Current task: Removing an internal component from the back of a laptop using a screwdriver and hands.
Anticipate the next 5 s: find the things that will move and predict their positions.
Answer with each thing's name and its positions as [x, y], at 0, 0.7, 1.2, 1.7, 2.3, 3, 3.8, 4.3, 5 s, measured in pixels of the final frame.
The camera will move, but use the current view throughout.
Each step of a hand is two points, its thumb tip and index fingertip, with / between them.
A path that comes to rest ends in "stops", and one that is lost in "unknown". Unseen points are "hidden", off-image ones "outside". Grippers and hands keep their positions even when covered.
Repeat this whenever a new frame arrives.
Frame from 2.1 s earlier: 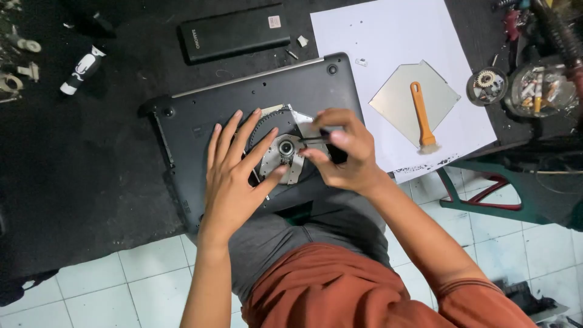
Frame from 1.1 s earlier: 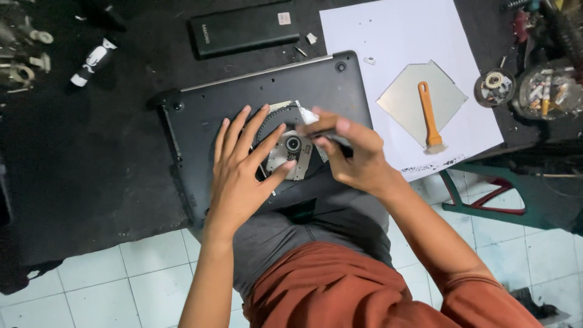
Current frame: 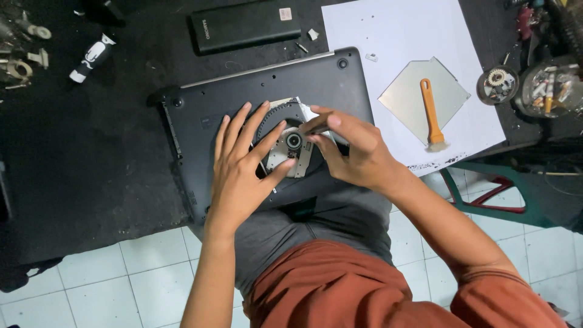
black precision screwdriver: [320, 128] [308, 136] [309, 134] [320, 126] [313, 128] [314, 130] [420, 92] [393, 122] [387, 117]
right hand: [308, 134]/[323, 111] [304, 141]/[307, 124] [310, 141]/[314, 128] [315, 138]/[332, 116] [309, 139]/[323, 114] [320, 132]/[324, 123] [404, 111]/[451, 82] [382, 120]/[383, 116] [392, 120]/[390, 119]

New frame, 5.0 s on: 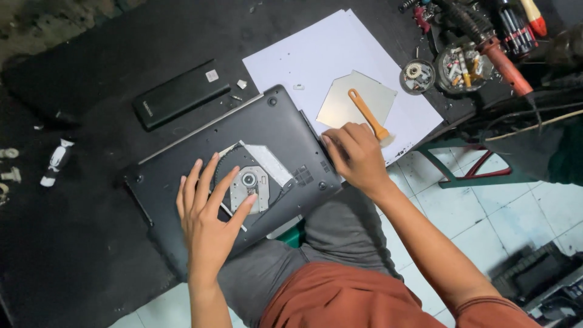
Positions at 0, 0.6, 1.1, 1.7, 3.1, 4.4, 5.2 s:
slim optical disc drive: [252, 182] [252, 182] [252, 182] [249, 180] [228, 190] [249, 167] [252, 173]
grey metal drive cover plate: [357, 104] [357, 104] [357, 104] [357, 104] [333, 150] [327, 125] [306, 141]
left hand: [253, 198]/[240, 170] [270, 214]/[214, 160] [269, 212]/[214, 160] [267, 210]/[216, 162] [226, 194]/[189, 174] [232, 192]/[210, 169] [190, 183]/[209, 162]
right hand: [327, 137]/[325, 136] [381, 100]/[388, 89] [383, 87]/[390, 85] [384, 74]/[385, 80] [356, 141]/[307, 162] [327, 167]/[351, 109] [336, 139]/[327, 117]

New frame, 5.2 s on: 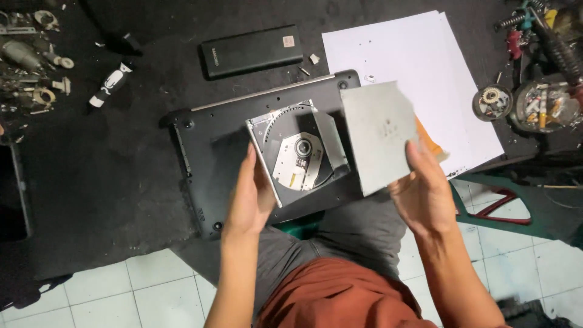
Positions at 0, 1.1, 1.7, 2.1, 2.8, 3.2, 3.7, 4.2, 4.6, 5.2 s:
slim optical disc drive: [299, 153] [303, 161] [310, 167] [321, 164] [334, 186] [337, 195] [340, 204] [340, 220] [340, 228] [287, 215]
grey metal drive cover plate: [380, 137] [342, 169] [331, 170] [328, 166] [344, 200] [347, 206] [350, 211] [348, 225] [345, 235] [291, 226]
left hand: [250, 145]/[271, 130] [260, 146]/[298, 126] [285, 154]/[311, 126] [288, 152]/[312, 124] [306, 222]/[326, 180] [306, 235]/[329, 190] [308, 242]/[331, 202] [315, 245]/[327, 210] [339, 256]/[336, 217] [265, 228]/[262, 214]
right hand: [409, 143]/[402, 119] [357, 181]/[369, 132] [350, 180]/[357, 126] [351, 177]/[359, 120] [368, 193]/[381, 164] [370, 199]/[388, 172] [370, 199]/[390, 178] [370, 210]/[382, 188] [373, 220]/[374, 204] [356, 219]/[343, 213]

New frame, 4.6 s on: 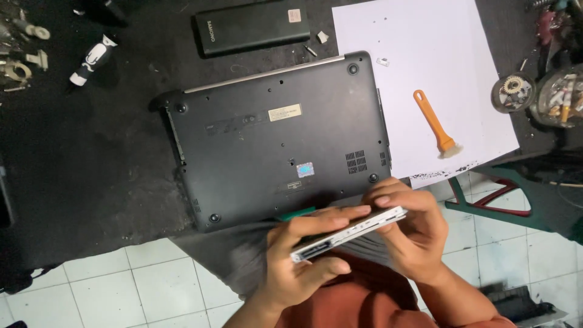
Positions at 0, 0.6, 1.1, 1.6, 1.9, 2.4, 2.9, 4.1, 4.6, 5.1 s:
slim optical disc drive: [347, 233] [286, 216] [323, 225] [334, 188] [269, 175] [320, 203] [316, 214] [294, 191] [305, 197] [341, 205]
grey metal drive cover plate: [351, 238] [293, 224] [328, 229] [340, 189] [269, 175] [320, 205] [306, 216] [294, 194] [305, 200] [341, 207]
left hand: [347, 269]/[344, 223] [265, 229]/[261, 212] [328, 242]/[329, 212] [330, 233]/[297, 170] [233, 185]/[241, 180] [289, 190]/[294, 173] [270, 183]/[293, 168] [264, 173]/[263, 160] [275, 185]/[269, 170] [287, 203]/[307, 170]
right hand: [382, 223]/[384, 205] [364, 223]/[349, 214] [369, 211]/[359, 201] [392, 173]/[388, 175] [397, 169]/[386, 144] [387, 152]/[355, 92] [357, 229]/[355, 180] [524, 117]/[508, 112] [389, 157]/[370, 94] [392, 169]/[381, 168]

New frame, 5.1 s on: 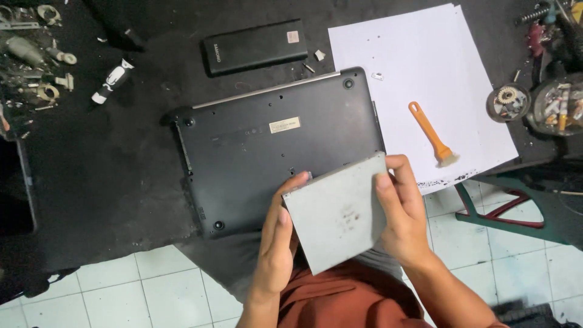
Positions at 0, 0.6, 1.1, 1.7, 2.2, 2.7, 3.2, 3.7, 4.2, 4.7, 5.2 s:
slim optical disc drive: [337, 211] [345, 236] [296, 202] [272, 168] [280, 164] stops
grey metal drive cover plate: [337, 214] [345, 240] [296, 203] [272, 168] [280, 164] stops
black precision screwdriver: [379, 128] [379, 128] [379, 128] [379, 128] [395, 122] [420, 105] outside [428, 1] [416, 4] [414, 17] [408, 180]
left hand: [282, 208]/[303, 178] [289, 229]/[314, 211] [274, 193]/[261, 163] [255, 162]/[232, 127] [274, 177]/[241, 130] [251, 170]/[249, 151] [254, 169]/[259, 159] [252, 167]/[257, 158] [253, 167]/[257, 159] [241, 175]/[241, 161] [345, 230]/[339, 215]
right hand: [383, 176]/[374, 176] [365, 215]/[371, 214] [375, 176]/[363, 162] [389, 139]/[393, 124] [396, 140]/[411, 114] [420, 116]/[458, 77] outside [420, 1]/outside [405, 8]/outside [406, 22]/outside [393, 190]/[467, 141]

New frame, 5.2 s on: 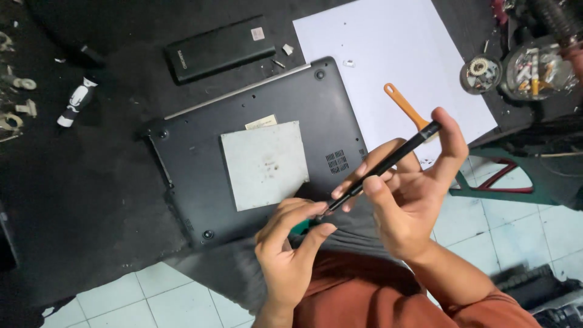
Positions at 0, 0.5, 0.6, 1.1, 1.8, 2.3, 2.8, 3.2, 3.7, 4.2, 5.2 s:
slim optical disc drive: [265, 165] [265, 165] [265, 165] [265, 165] [265, 165] [263, 165] [272, 153] stops
grey metal drive cover plate: [265, 165] [265, 165] [265, 165] [265, 165] [265, 165] [263, 165] [275, 150] stops
black precision screwdriver: [384, 165] [395, 182] [399, 184] [411, 225] [375, 242] [354, 124] [360, 128] [343, 143] [334, 152] [323, 157] [321, 161]
left hand: [330, 223]/[322, 208] [322, 225]/[318, 225] [322, 222]/[316, 227] [320, 222]/[312, 225] [313, 214]/[313, 216] [261, 175]/[225, 152] [296, 145]/[259, 110] [291, 138]/[261, 108] stops
right hand: [371, 176]/[437, 118] [373, 196]/[460, 141] [376, 198]/[471, 148] [442, 216]/[372, 227] [342, 247]/[352, 216] [343, 136]/[393, 104] [347, 136]/[393, 103] [334, 151]/[368, 128] [332, 161]/[354, 147] [322, 172]/[333, 159] [322, 166]/[330, 160]

